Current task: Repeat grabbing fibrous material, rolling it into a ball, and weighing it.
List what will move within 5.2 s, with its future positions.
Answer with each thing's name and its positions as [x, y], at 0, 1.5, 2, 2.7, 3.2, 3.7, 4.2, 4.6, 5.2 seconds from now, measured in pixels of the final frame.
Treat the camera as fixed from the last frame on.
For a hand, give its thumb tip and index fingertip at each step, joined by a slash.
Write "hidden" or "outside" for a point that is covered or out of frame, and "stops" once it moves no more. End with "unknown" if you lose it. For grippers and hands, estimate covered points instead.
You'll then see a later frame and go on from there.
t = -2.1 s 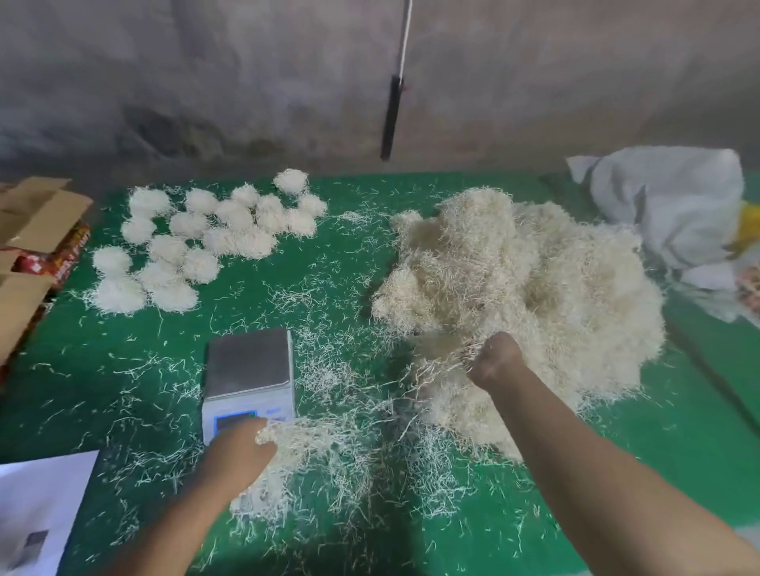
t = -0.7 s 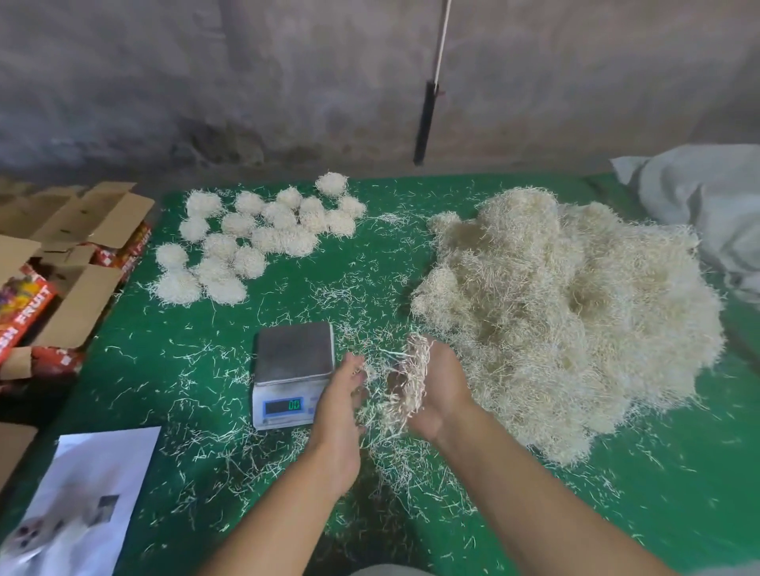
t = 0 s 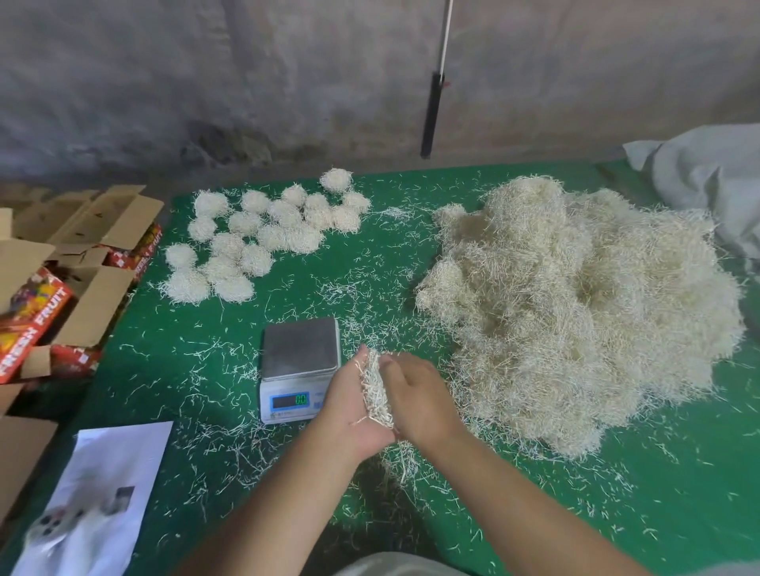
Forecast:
ball of pale shredded fibers: [375, 390] [401, 382] [362, 359] [343, 378] [327, 394] [282, 396] [291, 417] [293, 335] [300, 334]
left hand: [371, 347]/[414, 364] [397, 353]/[442, 372] [345, 313]/[348, 325] [360, 350]/[356, 331] [287, 383]/[329, 381] [253, 373]/[280, 350] [294, 401]/[298, 383] [288, 320]/[277, 327] [251, 330]/[252, 352]
right hand: [387, 354]/[387, 392] [394, 329]/[407, 366] [408, 350]/[400, 322] [380, 338]/[348, 363] [296, 340]/[295, 367] [289, 345]/[262, 362] [310, 370]/[294, 404] [338, 347]/[323, 365] [356, 379]/[341, 395]

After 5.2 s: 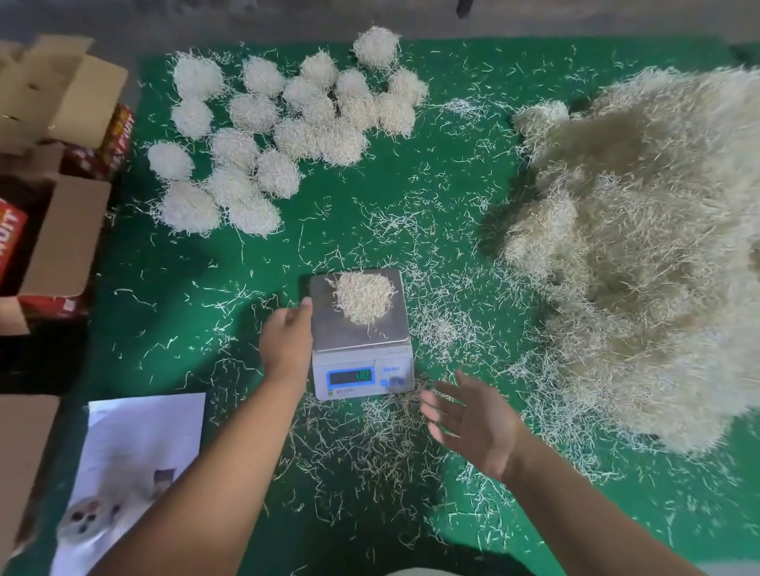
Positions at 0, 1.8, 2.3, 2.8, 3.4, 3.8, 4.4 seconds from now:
clump of pale shredded fibers: [540, 235] [540, 235] [532, 226] [507, 325] [494, 443] [490, 483] [499, 470]
right hand: [455, 374]/[431, 389] [565, 317]/[586, 277] [529, 250]/[531, 214] [508, 335]/[508, 321] [507, 418]/[529, 388] [519, 442]/[576, 416] [577, 439]/[595, 411]

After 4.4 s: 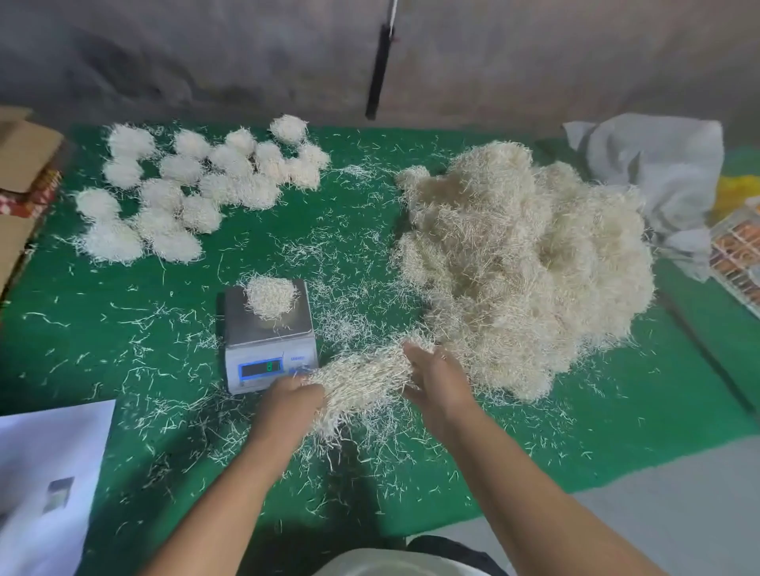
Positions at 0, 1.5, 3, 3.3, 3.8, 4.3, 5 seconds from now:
clump of pale shredded fibers: [360, 380] [392, 353] [303, 400] [309, 401] [281, 304] [235, 268] [255, 297]
left hand: [324, 397]/[313, 380] [369, 355]/[385, 364] [284, 351]/[296, 375] [295, 380]/[305, 381] [293, 320]/[276, 278] [249, 271]/[227, 263] [263, 313]/[252, 301]
right hand: [405, 345]/[429, 340] [523, 295]/[526, 295] [313, 382]/[297, 413] [308, 368]/[286, 394] [301, 281]/[262, 291] [252, 251]/[256, 258] [254, 291]/[265, 282]

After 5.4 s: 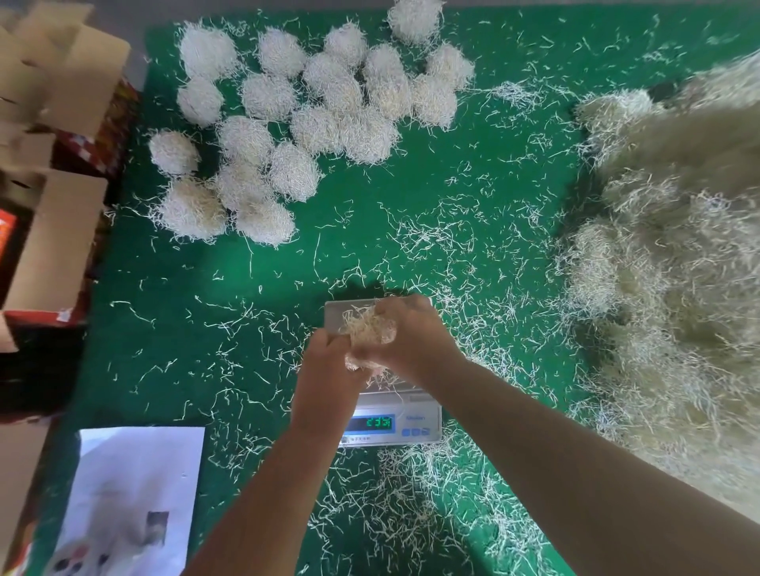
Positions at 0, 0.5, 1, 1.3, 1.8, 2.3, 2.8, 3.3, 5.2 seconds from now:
clump of pale shredded fibers: [360, 338] [355, 348] [355, 348] [355, 348] [355, 348] [359, 349] [385, 401] [578, 510] [376, 557]
left hand: [372, 372]/[359, 349] [365, 382]/[317, 337] [271, 458]/[289, 459] [278, 473]/[293, 470] [355, 401]/[300, 337] [356, 369]/[331, 347] [384, 435]/[390, 384] [493, 517]/[529, 483] [381, 557]/[385, 537]
right hand: [352, 354]/[376, 310] [375, 329]/[402, 285] [474, 377]/[471, 389] [481, 391]/[481, 402] [460, 358]/[459, 367] [400, 362]/[391, 342] [387, 415]/[388, 348] [657, 535]/outside outside

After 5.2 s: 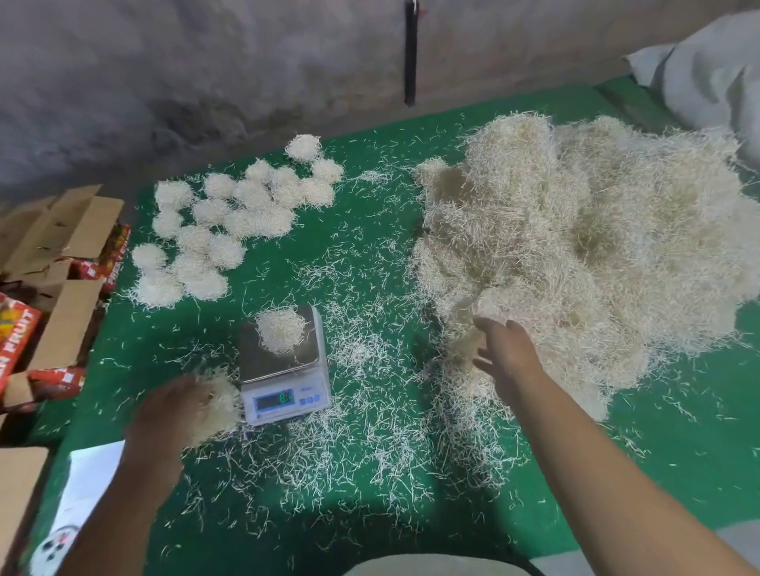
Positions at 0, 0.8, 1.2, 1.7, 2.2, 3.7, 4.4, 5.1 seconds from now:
clump of pale shredded fibers: [214, 406] [306, 387] [220, 400] [224, 336] [255, 334] [232, 344] [232, 344] [254, 333]
left hand: [202, 387]/[212, 386] [255, 388]/[264, 377] [239, 367]/[265, 377] [239, 329]/[235, 311] [243, 340]/[259, 318] [175, 397]/[182, 383] [183, 394]/[186, 380] [265, 351]/[252, 319]
right hand: [477, 316]/[505, 312] [299, 338]/[316, 355] [224, 369]/[219, 354] [227, 343]/[259, 297] [255, 335]/[272, 304] [297, 332]/[281, 319] [302, 341]/[286, 331] [363, 369]/[346, 357]

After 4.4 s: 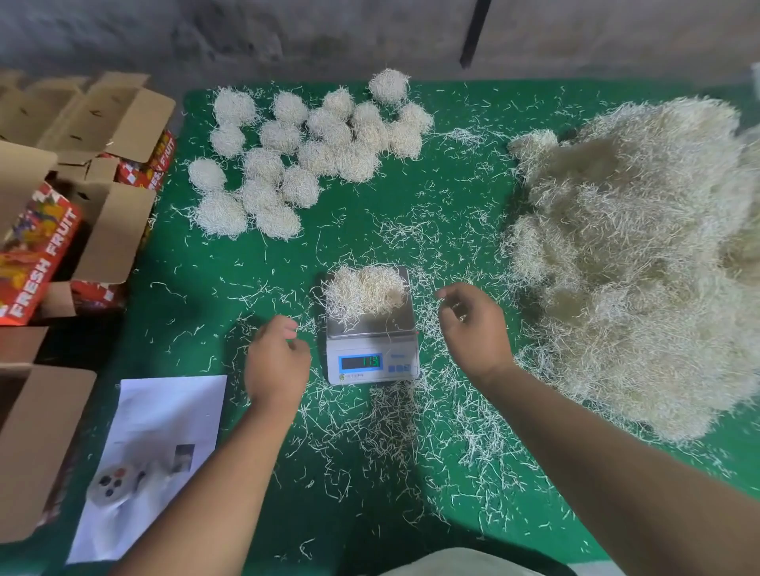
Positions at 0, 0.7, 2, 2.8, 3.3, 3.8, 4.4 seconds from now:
clump of pale shredded fibers: [347, 297] [356, 287] [391, 333] [468, 334] [473, 322] [399, 306] [390, 310]
left hand: [292, 342]/[293, 327] [361, 308]/[349, 271] [364, 329]/[357, 334] [474, 327]/[446, 318] [477, 309]/[442, 290] [381, 315]/[374, 322] [394, 326]/[382, 317]
right hand: [449, 309]/[436, 296] [509, 352]/[501, 336] [435, 308]/[433, 317] [509, 340]/[509, 341] [498, 349]/[494, 343] [507, 351]/[531, 381] [605, 350]/[609, 373]

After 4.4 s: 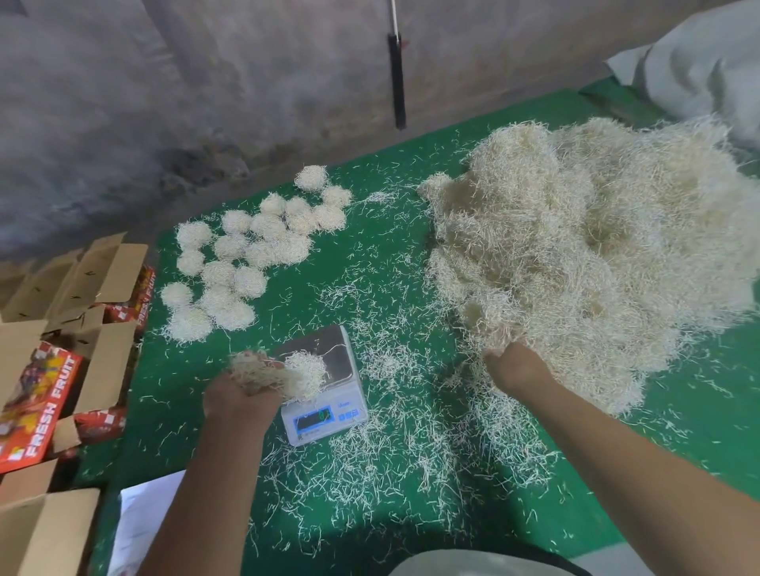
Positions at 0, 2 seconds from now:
clump of pale shredded fibers: [255, 373] [238, 375]
left hand: [274, 383]/[263, 379] [223, 374]/[224, 370]
right hand: [488, 350]/[504, 369] [379, 371]/[375, 344]

